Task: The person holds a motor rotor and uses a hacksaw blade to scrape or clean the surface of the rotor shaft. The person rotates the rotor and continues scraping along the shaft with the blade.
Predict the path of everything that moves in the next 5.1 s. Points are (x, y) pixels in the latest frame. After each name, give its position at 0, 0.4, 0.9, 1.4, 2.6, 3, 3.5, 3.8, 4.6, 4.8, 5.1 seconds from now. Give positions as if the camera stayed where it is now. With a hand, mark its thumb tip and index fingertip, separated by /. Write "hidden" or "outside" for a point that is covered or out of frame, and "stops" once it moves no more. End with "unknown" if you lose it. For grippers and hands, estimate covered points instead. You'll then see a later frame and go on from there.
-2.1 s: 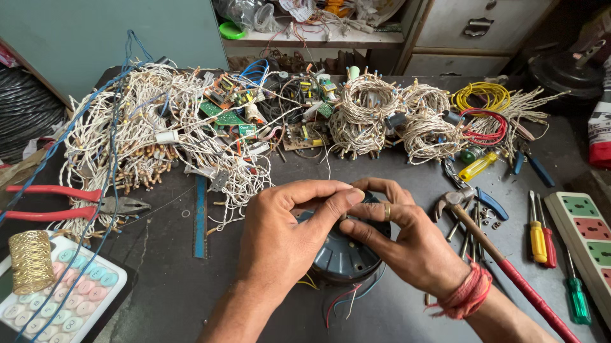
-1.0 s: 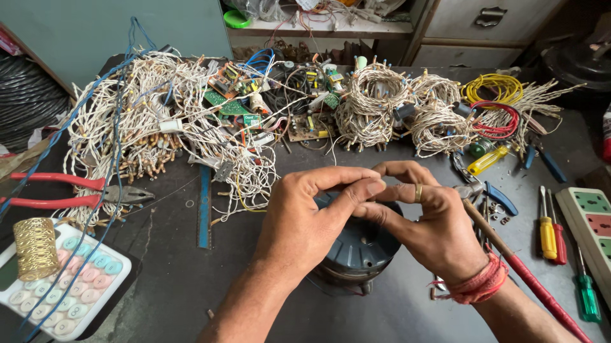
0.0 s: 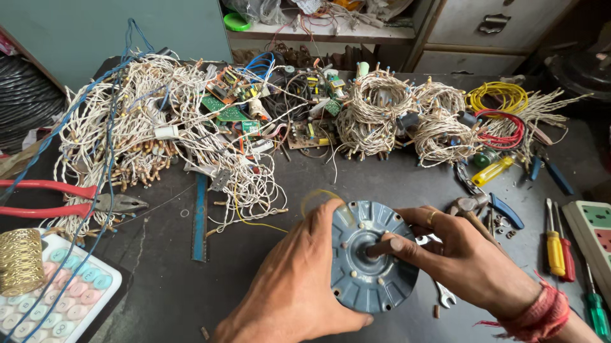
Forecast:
blue-grey electric motor with shaft: (368, 255) (370, 258) (370, 257) (369, 258) (376, 245) (374, 249) (366, 246) stops
left hand: (362, 315)/(332, 202) (355, 308)/(330, 201) (353, 311)/(331, 202) (362, 315)/(345, 205) (374, 309)/(332, 192) (369, 314)/(333, 202) (371, 306)/(325, 198) (371, 307)/(324, 207) (370, 307)/(322, 211) (371, 308)/(324, 209) (371, 307)/(319, 204)
right hand: (392, 243)/(386, 219) (393, 240)/(393, 220) (395, 241)/(391, 225) (395, 242)/(393, 227) (404, 208)/(392, 216) (400, 210)/(395, 218) (396, 207)/(391, 205) (385, 235)/(371, 220) (384, 237)/(369, 224) stops

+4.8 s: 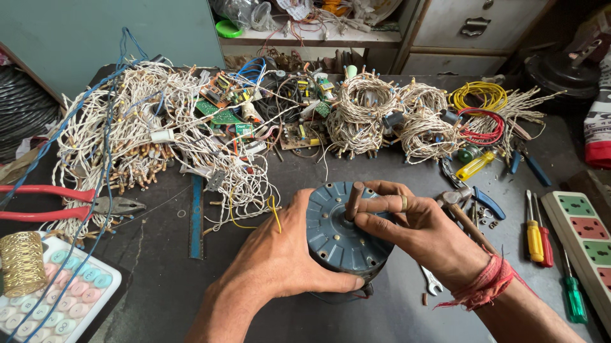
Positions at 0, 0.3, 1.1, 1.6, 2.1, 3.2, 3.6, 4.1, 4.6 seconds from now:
blue-grey electric motor with shaft: (348, 232) (347, 232) (347, 233) (344, 235) (345, 231) (373, 249) (366, 252) (353, 252) (357, 251)
small silver razor blade: (215, 181) (215, 181) (215, 181) (215, 181) (204, 172) (406, 187) (391, 210) (369, 228) (372, 219)
left hand: (354, 287)/(310, 200) (354, 286)/(306, 196) (318, 278)/(291, 189) (203, 234)/(178, 218) (217, 178)/(194, 168) (391, 198)/(389, 188) (381, 196)/(380, 190) (357, 203)/(358, 195) (364, 205)/(363, 199)
right hand: (366, 224)/(353, 215) (367, 221)/(352, 214) (372, 216)/(359, 209) (364, 211)/(362, 203) (367, 211)/(357, 201) (423, 203)/(406, 198) (404, 215)/(397, 212) (374, 221)/(370, 229) (373, 214)/(365, 218)

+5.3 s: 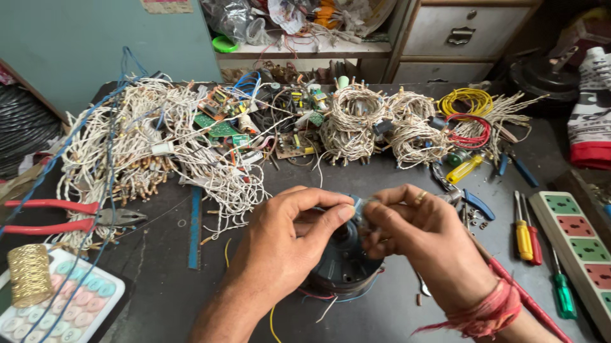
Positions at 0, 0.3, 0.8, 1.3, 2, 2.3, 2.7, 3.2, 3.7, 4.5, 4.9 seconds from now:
blue hacksaw blade: (196, 227) (196, 227) (196, 227) (194, 226) (209, 183) (357, 205) (413, 227) (369, 241) (466, 159) (404, 188) (414, 182)
small silver razor blade: (360, 213) (349, 232) (378, 203) (390, 206) (407, 212) (407, 212) (407, 212) (407, 212) (407, 212) hidden hidden
left hand: (346, 210)/(346, 205) (348, 209)/(348, 204) (332, 214)/(333, 206) (203, 241)/(177, 234) (152, 204)/(158, 191) (343, 193)/(344, 179) (373, 224)/(369, 199) (333, 214)/(332, 208) (331, 211)/(332, 203) (335, 204)/(331, 221) (334, 205)/(332, 223)
right hand: (376, 209)/(368, 211) (361, 225)/(356, 225) (394, 199)/(386, 201) (411, 209)/(422, 190) (428, 154)/(451, 124) (377, 229)/(393, 196) (418, 221)/(400, 228) (371, 244)/(363, 235) (483, 187)/(467, 188) (390, 187)/(388, 204) (368, 203)/(363, 224)

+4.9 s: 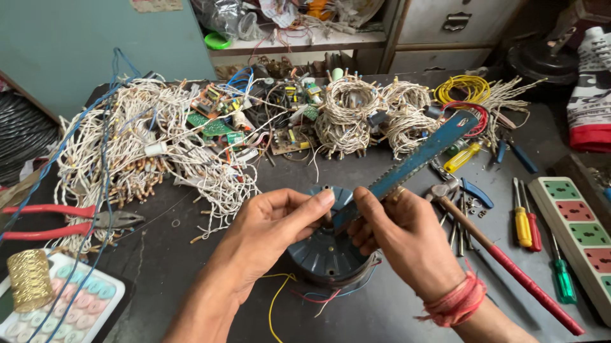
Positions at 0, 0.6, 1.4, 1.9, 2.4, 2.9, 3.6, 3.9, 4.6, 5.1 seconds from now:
blue-grey electric motor with shaft: (330, 248) (331, 243) (327, 244) (328, 247) (322, 252) (327, 248) (325, 255) (338, 255) (325, 255) (317, 253)
blue hacksaw blade: (405, 171) (407, 166) (408, 164) (403, 157) (410, 160) (409, 161) (407, 163) (411, 157) (402, 173) (404, 173)
left hand: (325, 198)/(325, 216) (323, 200)/(318, 218) (322, 199)/(320, 216) (324, 203)/(323, 218) (320, 204)/(324, 213) (323, 204)/(325, 213) (328, 208)/(331, 210) (357, 222)/(346, 210) (331, 211)/(329, 203) (330, 207)/(327, 200)
right hand: (361, 194)/(357, 216) (359, 189)/(356, 210) (358, 187)/(357, 208) (354, 188)/(355, 206) (355, 189)/(356, 208) (354, 193)/(357, 211) (359, 189)/(356, 202) (365, 189)/(367, 208) (353, 201)/(350, 213) (345, 200)/(345, 211)

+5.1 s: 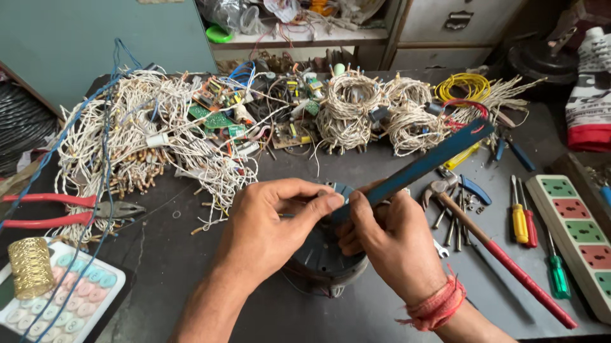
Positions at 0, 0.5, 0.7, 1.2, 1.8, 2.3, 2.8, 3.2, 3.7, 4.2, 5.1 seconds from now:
blue hacksaw blade: (411, 171) (420, 185) (428, 177) (428, 177) (420, 169) (428, 170) (438, 167) (421, 174) (418, 170) (422, 173) (438, 197)
right hand: (351, 197)/(350, 208) (355, 199)/(358, 208) (359, 192)/(358, 202) (358, 192)/(362, 200) (357, 190)/(356, 202) (359, 187)/(354, 198) (361, 186)/(359, 195) (356, 196)/(353, 207) (355, 192)/(351, 199) (358, 194)/(354, 201) (355, 203)/(361, 206)

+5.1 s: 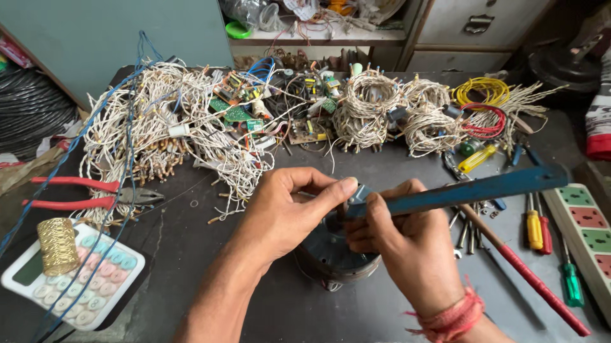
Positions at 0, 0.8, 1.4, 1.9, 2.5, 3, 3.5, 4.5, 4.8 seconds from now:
blue-grey electric motor with shaft: (337, 244) (332, 244) (336, 242) (331, 239) (335, 240) (335, 243) (334, 241) (355, 236) (355, 239)
blue hacksaw blade: (455, 194) (449, 196) (455, 197) (470, 264) (462, 264) (469, 261) (459, 203) (443, 182) (445, 182)
left hand: (351, 187)/(346, 198) (350, 186)/(344, 198) (351, 184)/(346, 195) (348, 180)/(339, 194) (350, 183)/(340, 194) (349, 185)/(340, 197) (356, 189)/(347, 196) (357, 184)/(354, 177) (363, 184)/(354, 185)
right hand: (371, 197)/(376, 200) (371, 196)/(376, 202) (369, 204)/(373, 203) (375, 227)/(360, 209) (375, 229)/(358, 212) (378, 229)/(357, 211) (380, 220)/(374, 204) (379, 203)/(368, 206) (380, 201)/(372, 202)

